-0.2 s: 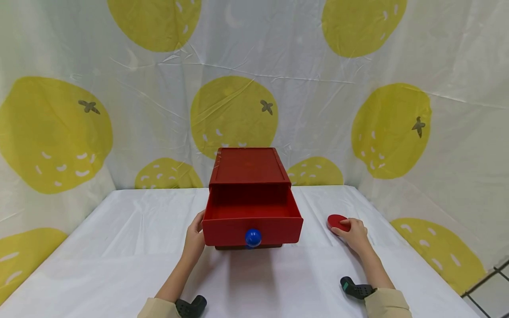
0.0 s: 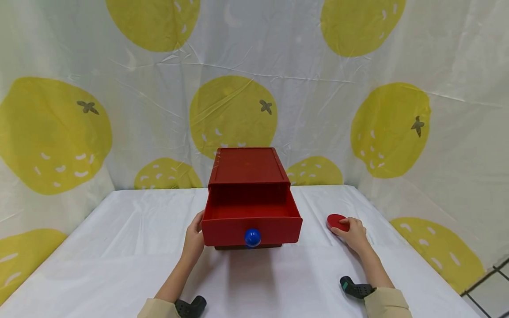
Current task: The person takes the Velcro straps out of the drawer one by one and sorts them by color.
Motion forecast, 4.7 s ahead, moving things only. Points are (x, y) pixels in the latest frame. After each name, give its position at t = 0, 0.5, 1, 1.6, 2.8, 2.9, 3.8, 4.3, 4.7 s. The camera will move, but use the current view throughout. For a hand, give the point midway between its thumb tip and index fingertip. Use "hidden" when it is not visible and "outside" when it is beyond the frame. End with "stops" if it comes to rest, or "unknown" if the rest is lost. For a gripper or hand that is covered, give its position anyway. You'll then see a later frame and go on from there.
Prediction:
right hand: (343, 227) (345, 228) (345, 226) (342, 208) (333, 186) (332, 186) (322, 186) (317, 192) (311, 204)

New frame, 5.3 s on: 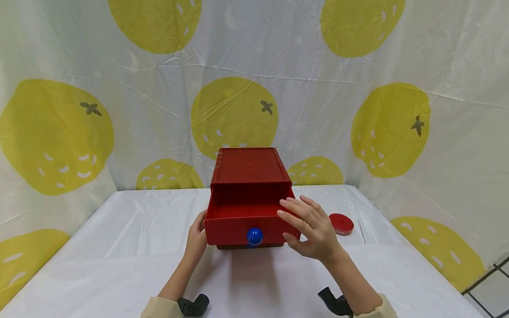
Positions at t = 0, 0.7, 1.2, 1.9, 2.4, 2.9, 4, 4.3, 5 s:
red drawer with blue knob: (254, 231) (254, 231) (254, 228) (255, 218) (254, 213) (253, 209) (252, 196) stops
right hand: (285, 226) (269, 244) (270, 234) (270, 223) (270, 218) (270, 217) (276, 215) stops

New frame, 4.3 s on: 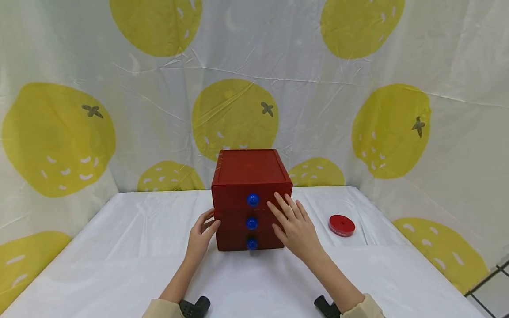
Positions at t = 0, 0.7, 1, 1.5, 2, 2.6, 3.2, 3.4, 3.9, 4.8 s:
right hand: (277, 216) (277, 215) (275, 217) (270, 221) (260, 227) (255, 231) (255, 232) (256, 233) (256, 232) (257, 236)

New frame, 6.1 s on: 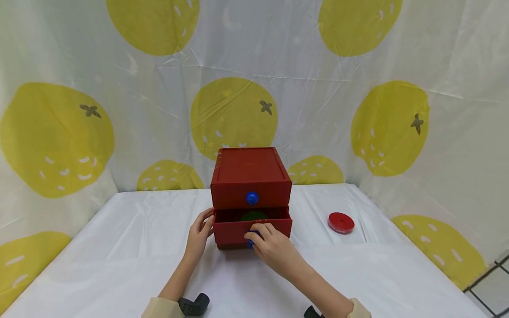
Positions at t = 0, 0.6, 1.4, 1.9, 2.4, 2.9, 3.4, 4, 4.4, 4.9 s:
red drawer with blue knob: (252, 231) (253, 235) (253, 240) (253, 243) (254, 246) (255, 251) (255, 258) (255, 264) stops
right hand: (255, 243) (255, 245) (255, 253) (256, 257) (256, 258) (258, 265) (260, 274) (258, 286) (253, 283) (251, 259)

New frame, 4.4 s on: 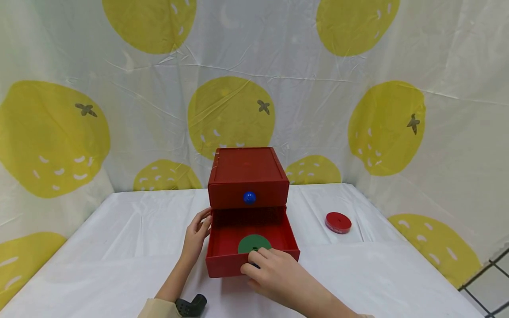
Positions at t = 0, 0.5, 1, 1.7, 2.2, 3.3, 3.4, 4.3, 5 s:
right hand: (250, 283) (249, 259) (252, 240) (256, 245) (254, 251) (260, 255) (259, 255) (258, 254) (260, 244)

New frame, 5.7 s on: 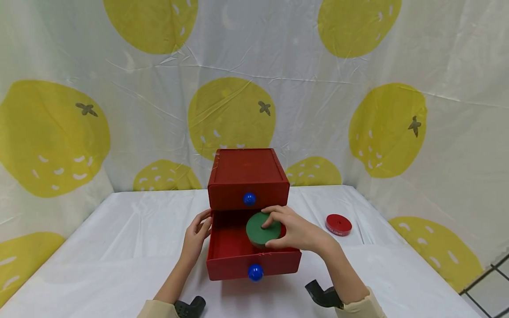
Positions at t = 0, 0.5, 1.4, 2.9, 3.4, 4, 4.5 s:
green Velcro strap roll: (263, 230) (268, 226) (264, 225) (285, 217) (299, 219) (313, 222) (322, 226)
right hand: (270, 239) (275, 235) (269, 234) (291, 229) (305, 230) (320, 234) (328, 238)

